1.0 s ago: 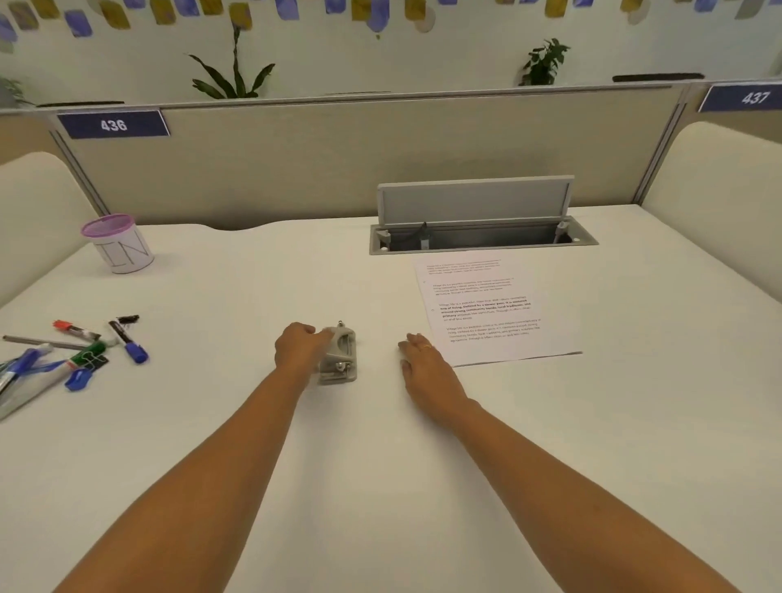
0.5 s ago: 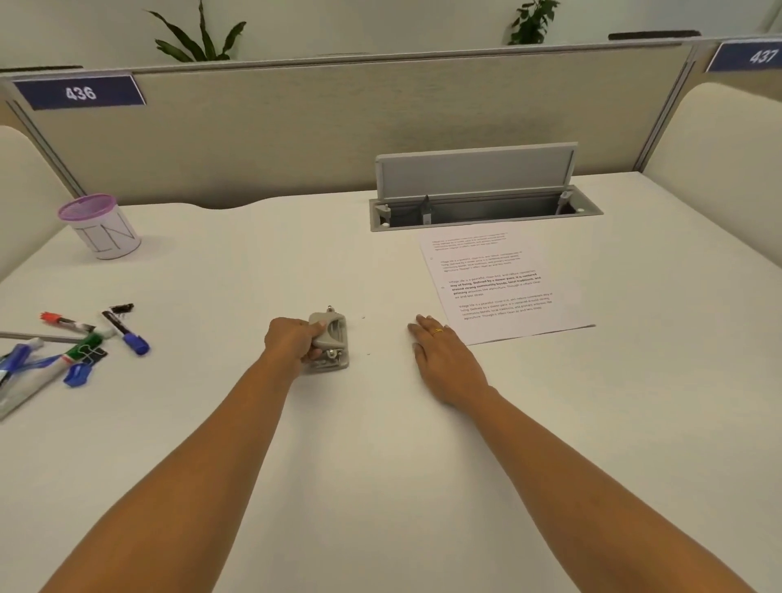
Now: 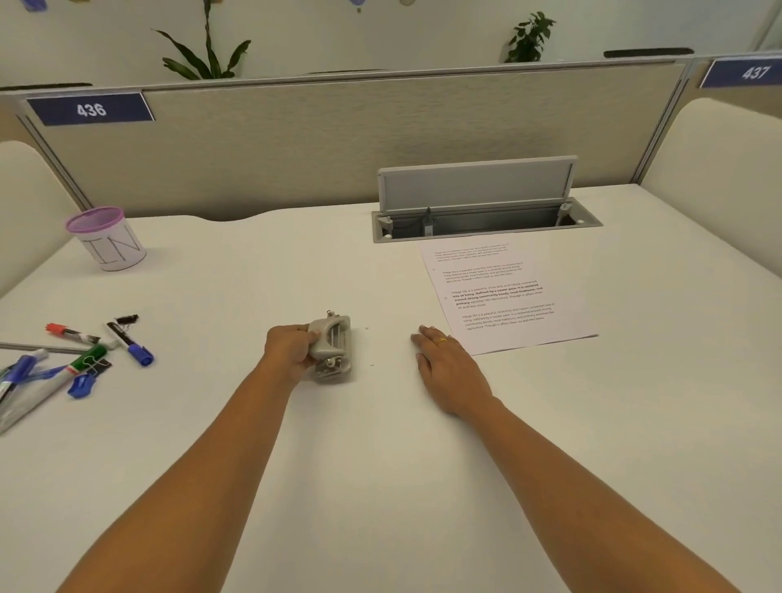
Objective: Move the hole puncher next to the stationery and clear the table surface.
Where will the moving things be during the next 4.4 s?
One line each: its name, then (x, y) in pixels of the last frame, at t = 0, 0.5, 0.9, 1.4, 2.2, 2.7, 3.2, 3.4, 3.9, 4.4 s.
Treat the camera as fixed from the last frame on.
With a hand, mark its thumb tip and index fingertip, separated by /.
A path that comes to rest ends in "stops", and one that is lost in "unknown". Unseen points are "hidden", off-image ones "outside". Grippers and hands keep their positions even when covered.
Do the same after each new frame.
grey metal hole puncher: (331, 346) (312, 321) (233, 354) (179, 359) (172, 360) stops
left hand: (319, 336)/(320, 331) (303, 323)/(313, 315) (205, 342)/(217, 337) (146, 340)/(138, 349) (264, 364)/(260, 343) (262, 363)/(261, 351) (263, 362)/(261, 351) (262, 363)/(261, 351) (262, 363)/(261, 350) (240, 370)/(250, 359)
right hand: (423, 351)/(414, 329) (422, 351)/(413, 330) (421, 352)/(413, 331) (422, 352)/(414, 333) (376, 338)/(363, 314) (384, 359)/(364, 351) (385, 372)/(379, 371) (385, 365)/(376, 370) (381, 370)/(355, 375) (315, 352)/(303, 350)

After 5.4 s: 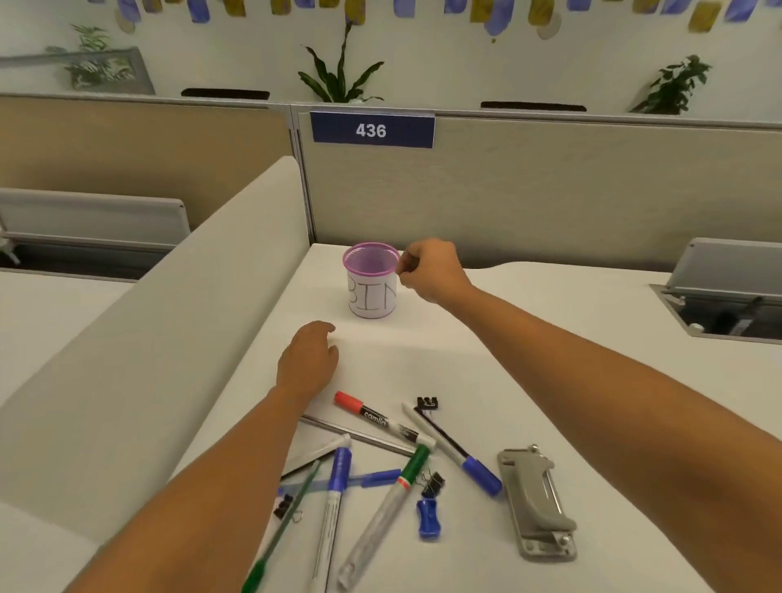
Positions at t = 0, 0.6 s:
right hand: (408, 274)/(400, 272) (380, 243)/(369, 244)

